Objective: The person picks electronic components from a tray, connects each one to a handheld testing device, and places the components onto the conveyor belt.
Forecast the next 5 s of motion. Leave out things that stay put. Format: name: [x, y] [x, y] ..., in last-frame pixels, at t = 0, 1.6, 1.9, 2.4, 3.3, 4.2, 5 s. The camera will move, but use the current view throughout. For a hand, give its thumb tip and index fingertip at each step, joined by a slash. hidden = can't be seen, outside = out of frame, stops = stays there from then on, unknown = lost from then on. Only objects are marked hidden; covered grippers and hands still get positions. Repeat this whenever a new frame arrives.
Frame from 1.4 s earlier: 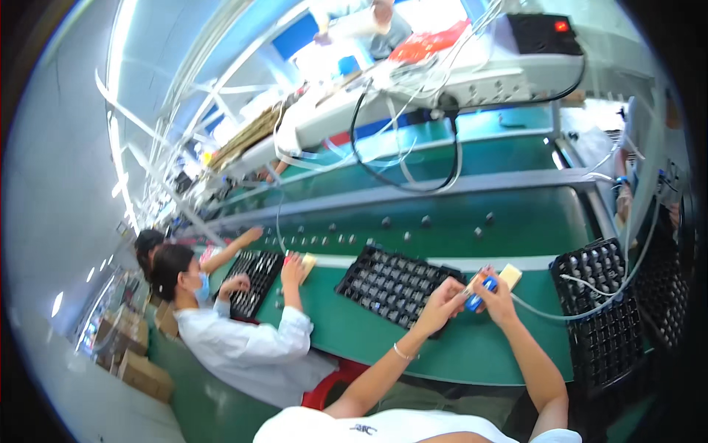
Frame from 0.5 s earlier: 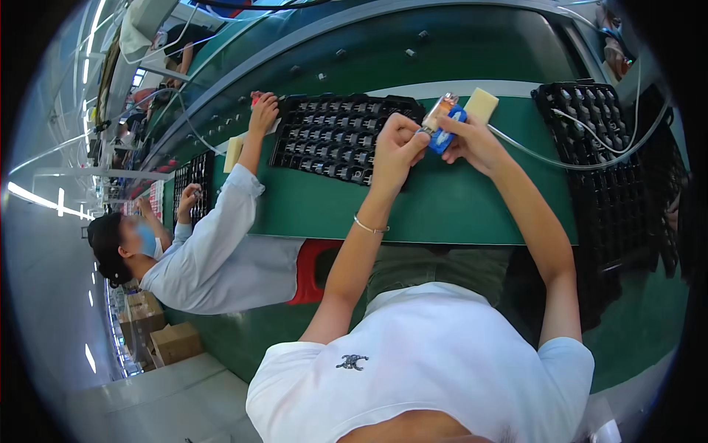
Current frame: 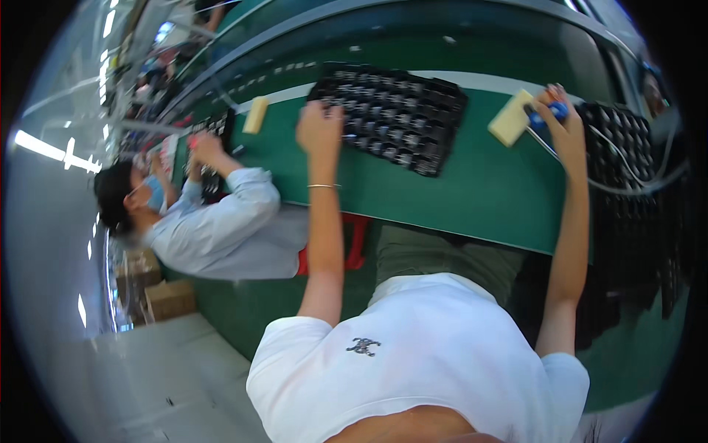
blue and beige handheld tester: [548, 111] [508, 38] [497, 80] [483, 126] [529, 110] [525, 53] [488, 111]
small grey plug component: hidden [414, 145] [429, 128] [458, 136] hidden hidden [490, 45]
small grey plug component: hidden hidden hidden hidden [342, 112] [423, 161] [461, 121]
left hand: [342, 107]/[329, 109] [412, 148]/[412, 135] [436, 131]/[432, 123] [461, 145]/[450, 128] [340, 108]/[338, 109] [416, 147]/[427, 149] [463, 130]/[448, 120]
right hand: [537, 105]/[540, 94] [500, 44]/[511, 40] [488, 78]/[483, 70] [481, 127]/[471, 117] [517, 114]/[530, 102] [510, 55]/[521, 55] [478, 109]/[473, 102]

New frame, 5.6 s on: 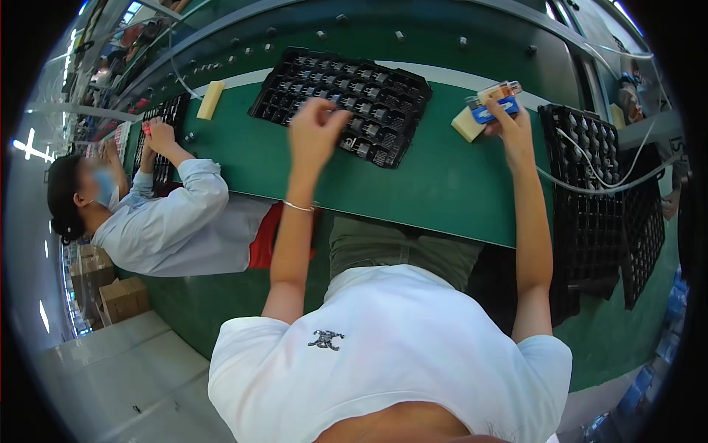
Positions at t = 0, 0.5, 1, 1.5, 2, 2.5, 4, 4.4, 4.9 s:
blue and beige handheld tester: [494, 104] [493, 109] [494, 109] [496, 43] [493, 42] [513, 113] [499, 117] [496, 107] [494, 105]
small grey plug component: [472, 103] hidden hidden hidden hidden [451, 37] stops
small grey plug component: hidden hidden [386, 121] [403, 138] [467, 120] hidden [482, 115] hidden hidden
left hand: [346, 116]/[331, 111] [294, 114]/[284, 120] [359, 111]/[372, 114] [393, 140]/[403, 139] [450, 191]/[468, 167] [552, 380]/[601, 383] [360, 121]/[346, 118] [307, 123]/[293, 128] [293, 119]/[291, 122]
right hand: [485, 102]/[480, 97] [481, 111]/[497, 99] [481, 111]/[497, 98] [482, 45]/[495, 46] [477, 45]/[492, 45] [496, 108]/[504, 100] [493, 114]/[488, 103] [487, 112]/[501, 96] [485, 112]/[497, 97]

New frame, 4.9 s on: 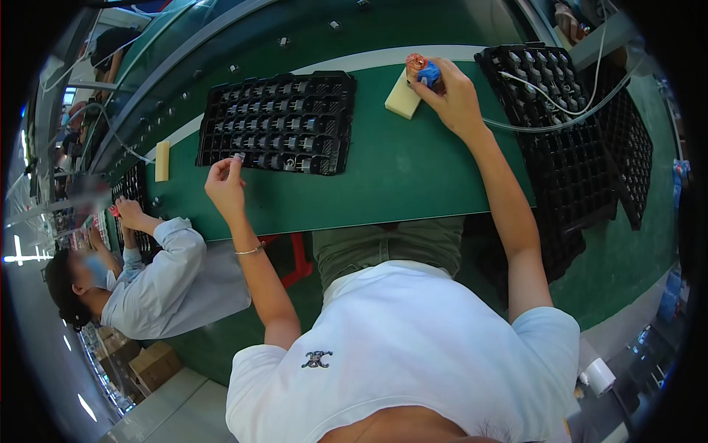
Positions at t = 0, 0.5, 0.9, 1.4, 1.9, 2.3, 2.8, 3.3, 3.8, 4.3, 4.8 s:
blue and beige handheld tester: [424, 72] [426, 73] [405, 19] [395, 9] [389, 100] [395, 104] [427, 72] [424, 72] [398, 6] [392, 53] [389, 99]
small grey plug component: [238, 158] [275, 147] [281, 157] [314, 145] [348, 120] [359, 126] hidden hidden hidden hidden [355, 25]
small grey plug component: hidden hidden hidden hidden hidden hidden [254, 161] [313, 137] [343, 142] [341, 113] [364, 118]
left hand: [236, 157]/[236, 160] [270, 148]/[270, 143] [269, 148]/[288, 142] [324, 135]/[326, 129] [364, 117]/[354, 115] [362, 131]/[344, 119] [265, 155]/[254, 165] [317, 140]/[310, 132] [347, 139]/[347, 130] [352, 118]/[342, 112] [378, 126]/[358, 116]
right hand: [416, 82]/[424, 62] [416, 81]/[424, 62] [391, 28]/[402, 20] [380, 21]/[388, 18] [378, 103]/[371, 90] [392, 102]/[383, 90] [414, 82]/[425, 61] [413, 82]/[423, 62] [389, 15]/[403, 10] [380, 58]/[374, 54] [383, 104]/[371, 94]

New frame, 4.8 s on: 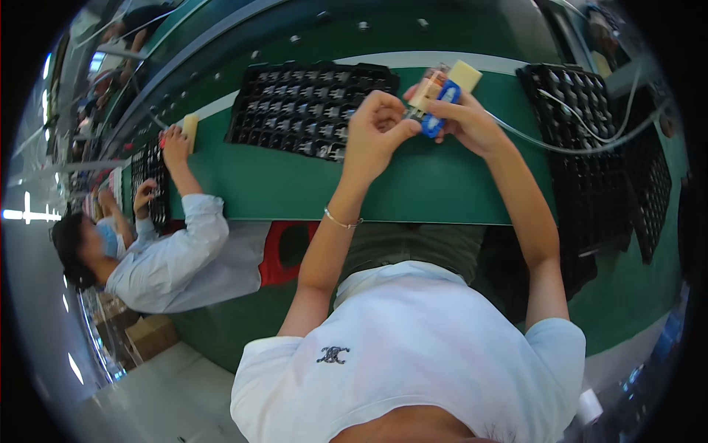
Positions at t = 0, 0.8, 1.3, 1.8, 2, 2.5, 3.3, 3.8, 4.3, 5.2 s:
blue and beige handheld tester: [434, 101] [466, 80] [466, 80] [465, 80] [462, 50] [449, 11] [421, 113] [477, 79] [470, 81] [464, 32]
small grey plug component: [412, 115] hidden hidden hidden hidden hidden [335, 30] stops
small grey plug component: hidden [327, 130] [384, 126] [380, 127] [378, 126] [361, 128] [389, 131] hidden hidden hidden
small grey plug component: hidden hidden hidden hidden hidden hidden hidden [319, 150] [347, 137] [380, 118]
left hand: [420, 125]/[401, 112] [327, 138]/[314, 132] [378, 138]/[371, 121] [377, 139]/[371, 123] [378, 137]/[371, 121] [374, 134]/[367, 117] [407, 141]/[389, 128] [331, 147]/[315, 149] [341, 132]/[337, 133] [384, 119]/[381, 111]
right hand: [428, 104]/[415, 93] [454, 89]/[467, 71] [453, 90]/[467, 70] [452, 88]/[466, 68] [446, 57]/[460, 40] [435, 17]/[449, 13] [419, 109]/[411, 108] [462, 85]/[475, 69] [456, 90]/[470, 72] [449, 39]/[462, 29]

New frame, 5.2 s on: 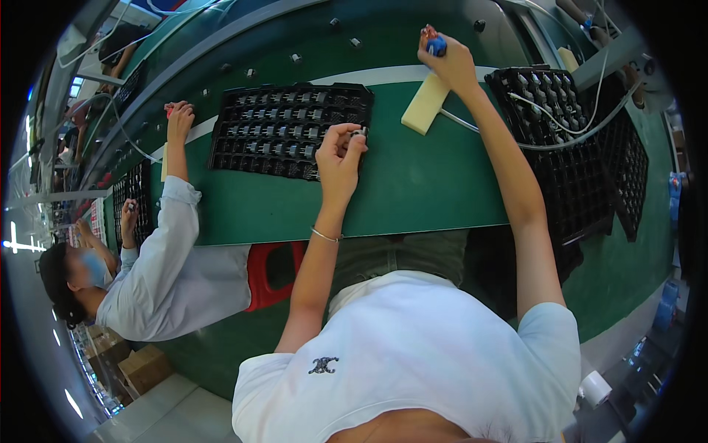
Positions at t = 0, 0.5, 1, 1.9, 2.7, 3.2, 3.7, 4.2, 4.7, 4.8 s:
blue and beige handheld tester: [434, 44] [422, 28] [423, 102] [411, 118] [440, 91] [440, 90] [440, 86] [421, 27] [399, 107] [398, 113]
small grey plug component: [357, 135] [356, 130] [385, 123] [393, 137] hidden hidden hidden hidden [413, 48] [413, 48]
small grey plug component: hidden hidden hidden hidden hidden [309, 176] [304, 179] [313, 181] [365, 130] [371, 130]
left hand: [361, 136]/[358, 128] [355, 127]/[357, 120] [386, 130]/[389, 117] [396, 145]/[379, 136] [327, 179]/[309, 179] [322, 170]/[313, 170] [294, 169]/[295, 170] [297, 173]/[319, 170] [367, 132]/[358, 122] [374, 134]/[363, 123]
right hand: [419, 52]/[431, 41] [409, 36]/[420, 28] [417, 91]/[402, 88] [408, 113]/[395, 112] [428, 98]/[439, 80] [429, 99]/[440, 85] [426, 89]/[439, 72] [412, 34]/[426, 26] [390, 104]/[380, 97] [389, 112]/[379, 105]

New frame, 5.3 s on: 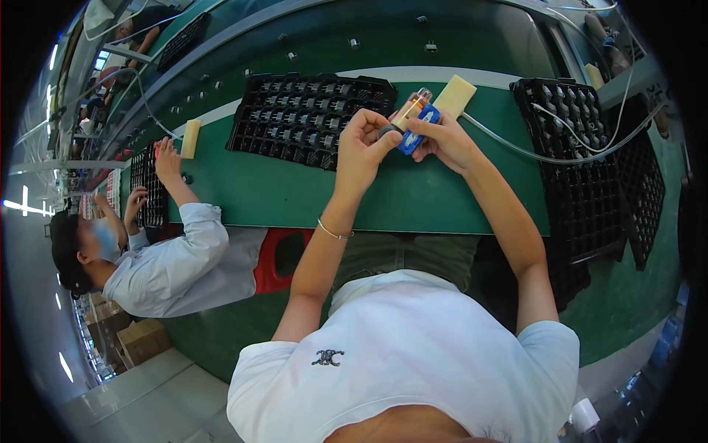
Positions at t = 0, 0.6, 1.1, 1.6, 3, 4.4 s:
blue and beige handheld tester: [416, 122] [417, 118] [470, 86] [469, 96] [466, 85] [456, 97]
small grey plug component: [391, 132] [395, 128] [446, 88] hidden hidden hidden
left hand: [402, 135]/[390, 126] [395, 131]/[386, 125] [462, 285]/[469, 282] [488, 417]/[501, 427] [441, 429]/[445, 437] [257, 107]/[247, 114]
right hand: [409, 122]/[399, 120] [410, 117]/[401, 116] [459, 84]/[460, 80] [454, 98]/[469, 81] [450, 86]/[463, 73] [437, 98]/[442, 81]

